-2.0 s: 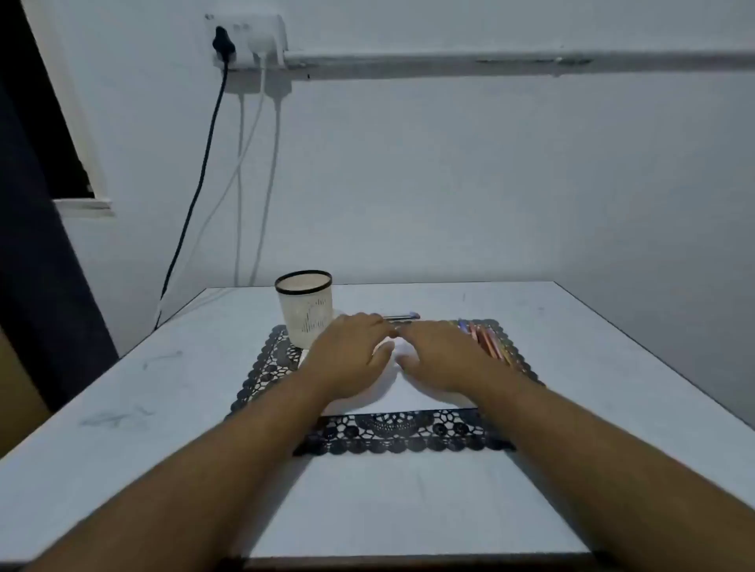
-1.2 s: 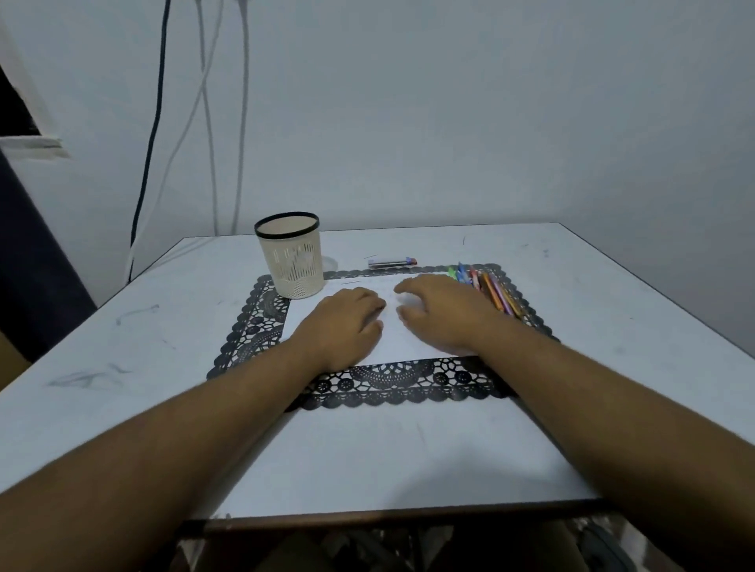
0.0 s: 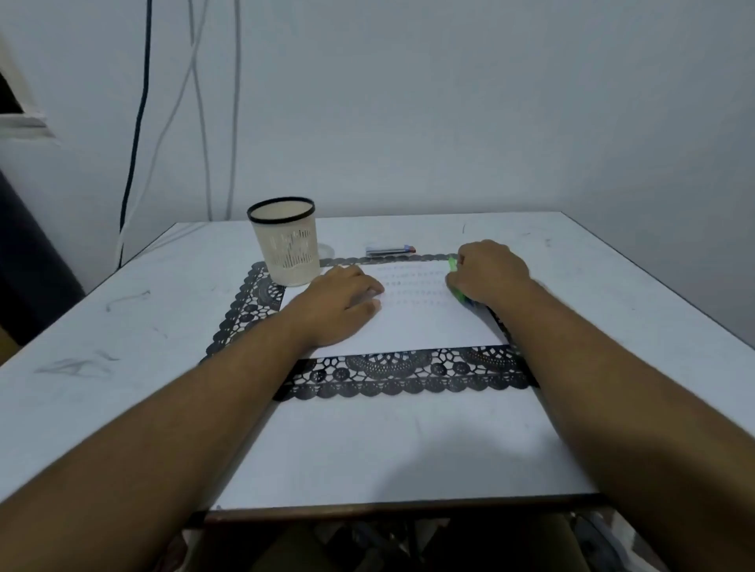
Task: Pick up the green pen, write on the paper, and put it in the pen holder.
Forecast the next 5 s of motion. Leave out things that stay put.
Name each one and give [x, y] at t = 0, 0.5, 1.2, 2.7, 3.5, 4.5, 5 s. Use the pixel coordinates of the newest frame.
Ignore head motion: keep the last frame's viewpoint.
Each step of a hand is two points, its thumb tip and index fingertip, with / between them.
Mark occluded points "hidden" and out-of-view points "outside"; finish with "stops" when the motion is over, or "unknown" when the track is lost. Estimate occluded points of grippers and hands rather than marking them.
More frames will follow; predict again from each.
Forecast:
green mechanical pencil: [454, 276] [416, 268] [368, 286] [358, 291] [363, 305] [363, 306] [370, 315]
tiny pencil eraser plug: hidden hidden hidden [386, 286] [393, 302] [403, 303] [383, 308]
left hand: [377, 300]/[379, 293] [372, 308]/[376, 275] [349, 286]/[350, 287] [352, 294]/[350, 292] [350, 304]/[356, 303] [351, 303]/[356, 303] [356, 314]/[364, 312]
right hand: [458, 279]/[467, 276] [427, 278]/[440, 281] [395, 283]/[390, 286] [403, 280]/[402, 286] [401, 296]/[400, 298] [405, 298]/[408, 303] [384, 295]/[384, 304]

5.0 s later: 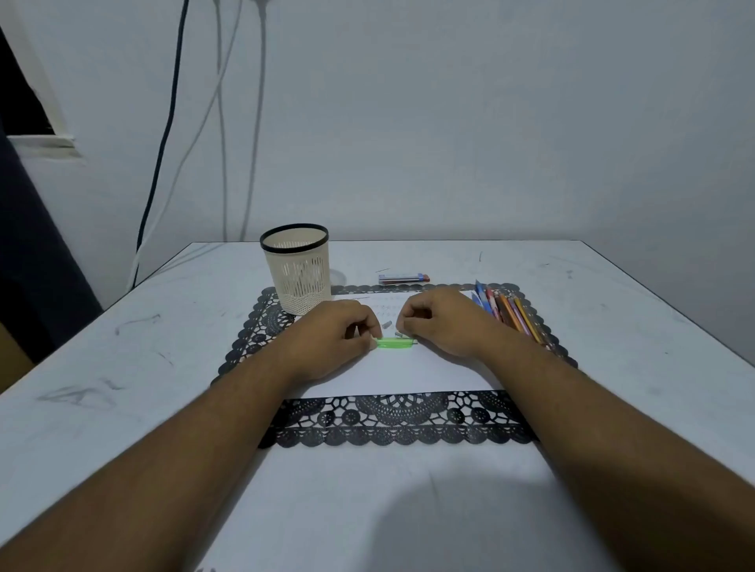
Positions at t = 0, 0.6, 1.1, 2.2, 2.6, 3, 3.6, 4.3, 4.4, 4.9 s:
red pencil lead case: [405, 277] [405, 277] [407, 277] [393, 257] [379, 296] [382, 281] [376, 285] [368, 274] stops
left hand: [371, 341]/[379, 339] [359, 339]/[367, 335] [364, 334]/[372, 332] [359, 293]/[356, 262] [384, 309]/[384, 287] [372, 300]/[382, 286] [370, 296]/[373, 281] [368, 278]/[370, 262] [369, 278]/[370, 261] [365, 271]/[367, 256]
right hand: [400, 321]/[400, 331] [436, 285]/[429, 296] [429, 276]/[430, 278] [420, 248]/[416, 247] [401, 270]/[399, 275] [395, 280]/[390, 263] [407, 268]/[401, 270] [382, 300]/[376, 298] [382, 298]/[377, 296] [389, 293]/[376, 290]

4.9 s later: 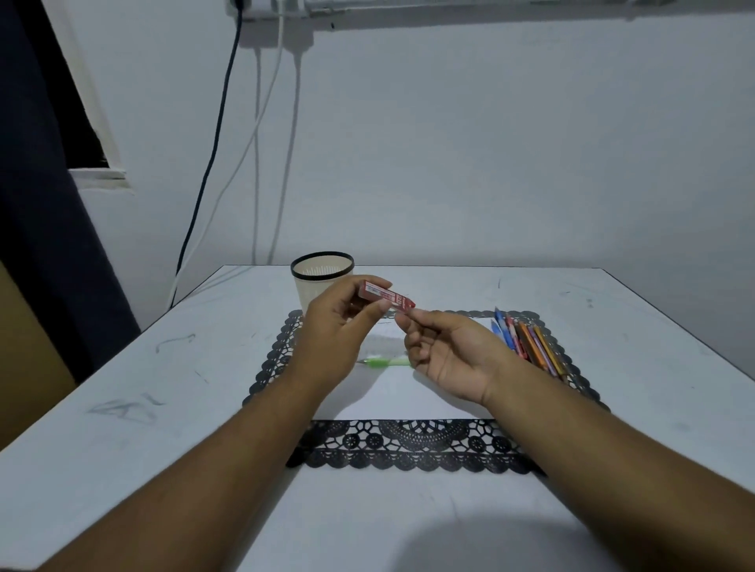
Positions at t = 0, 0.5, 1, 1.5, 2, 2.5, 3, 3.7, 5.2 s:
green mechanical pencil: [390, 362] [390, 362] [390, 362] [390, 362] [390, 362] [390, 362] [390, 362] [390, 362] [406, 328]
red pencil lead case: [387, 296] [381, 297] [393, 312] [394, 319] [397, 320] [387, 313] [424, 300] [412, 304] [412, 304]
thin pencil lead: hidden hidden hidden hidden [417, 298] [456, 290] hidden hidden [447, 291]
left hand: [385, 299]/[386, 284] [380, 301]/[382, 287] [388, 327]/[388, 312] [390, 341]/[396, 321] [401, 340]/[405, 305] [389, 332]/[395, 289] [411, 301]/[417, 296] [413, 293]/[419, 292] [391, 342]/[390, 345]
right hand: [407, 319]/[395, 316] [401, 318]/[394, 317] [426, 292]/[426, 301] [418, 298]/[422, 297] [427, 284]/[428, 280] [468, 270]/[470, 267] [497, 264]/[495, 262] [488, 263]/[486, 261] [460, 274]/[461, 271]

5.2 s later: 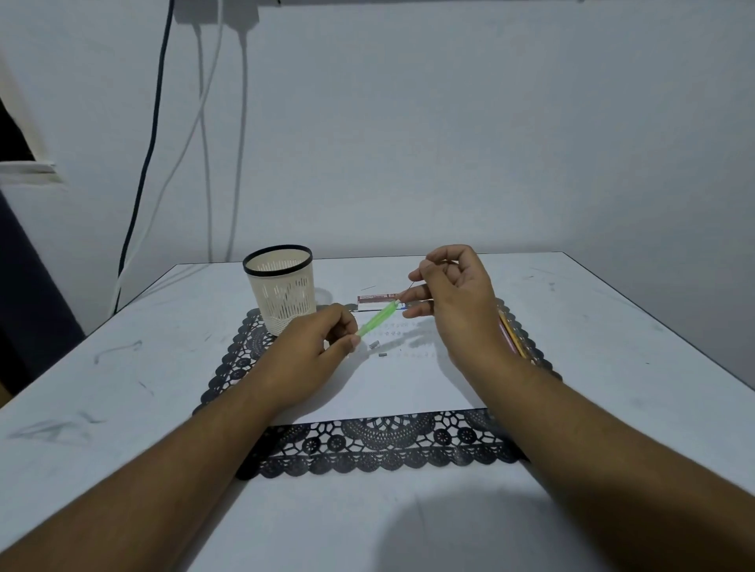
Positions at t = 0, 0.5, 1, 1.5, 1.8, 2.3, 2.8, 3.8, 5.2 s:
green mechanical pencil: [372, 323] [371, 319] [371, 319] [366, 314] [358, 313] [353, 317] [354, 315] [364, 319] [350, 308]
tiny pencil eraser plug: [382, 355] [382, 355] [382, 355] [382, 355] [382, 355] hidden hidden [390, 300] [375, 286]
left hand: [357, 338]/[355, 342] [355, 335]/[354, 340] [356, 334]/[355, 340] [354, 329]/[353, 334] [344, 328]/[344, 332] [338, 330]/[337, 335] [339, 328]/[336, 334] [349, 332]/[346, 337] [336, 321]/[333, 324]
right hand: [425, 264]/[427, 261] [427, 259]/[429, 258] [418, 266]/[422, 261] [400, 292]/[396, 296] [386, 329]/[388, 329] [397, 331]/[396, 338] [410, 300]/[404, 298] [396, 293]/[394, 301] [377, 328]/[372, 327]

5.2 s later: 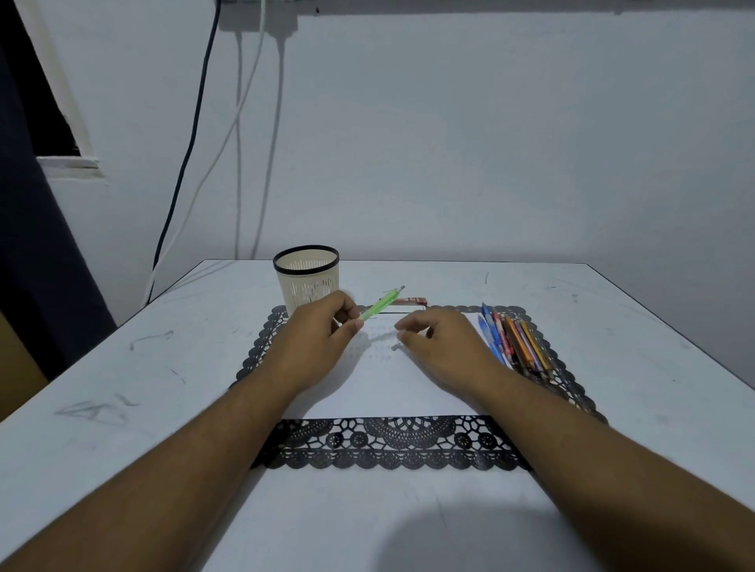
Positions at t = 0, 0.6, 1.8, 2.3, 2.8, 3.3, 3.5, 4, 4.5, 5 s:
green mechanical pencil: [376, 308] [377, 313] [389, 320] [393, 323] [398, 304] [438, 294] [441, 296] [441, 300] stops
small grey pencil cap: [395, 347] hidden [416, 302] [431, 286] [448, 268] [467, 248] [480, 258] [481, 265] [478, 269] [475, 271]
left hand: [361, 320]/[358, 323] [360, 325]/[357, 330] [369, 332]/[369, 335] [372, 334]/[371, 335] [379, 332]/[381, 325] [390, 340]/[390, 345] [393, 342]/[394, 345] [393, 345]/[393, 347] stops
right hand: [400, 329]/[395, 328] [419, 325]/[411, 330] [423, 299]/[418, 302] [417, 303]/[414, 309] [411, 293]/[406, 288] [461, 254]/[446, 260] [477, 255]/[462, 286] [476, 264]/[468, 295] [473, 268]/[468, 295] [470, 269]/[468, 296]

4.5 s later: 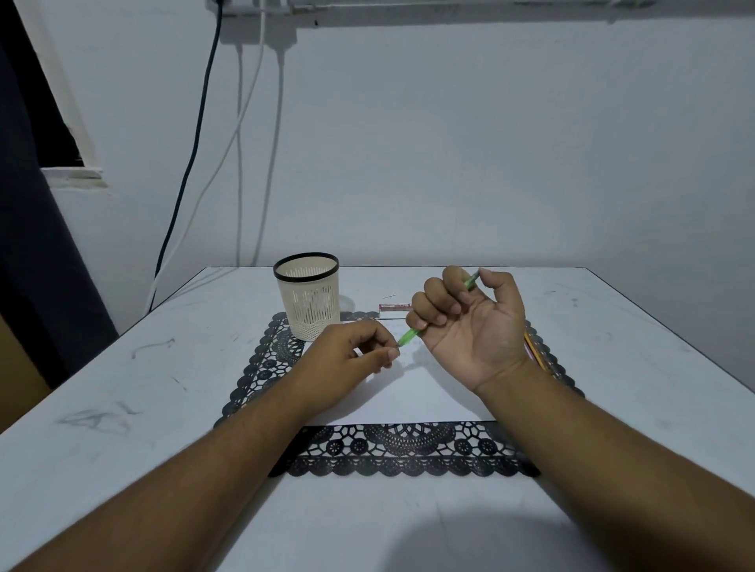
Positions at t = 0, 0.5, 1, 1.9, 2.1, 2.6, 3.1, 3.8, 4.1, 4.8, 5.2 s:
right hand: [472, 275]/[466, 302] [468, 276]/[466, 303] [468, 274]/[467, 302] [459, 271]/[442, 289] [465, 273]/[454, 299] [466, 279]/[461, 304] [466, 276]/[461, 304] [479, 271]/[467, 299] stops

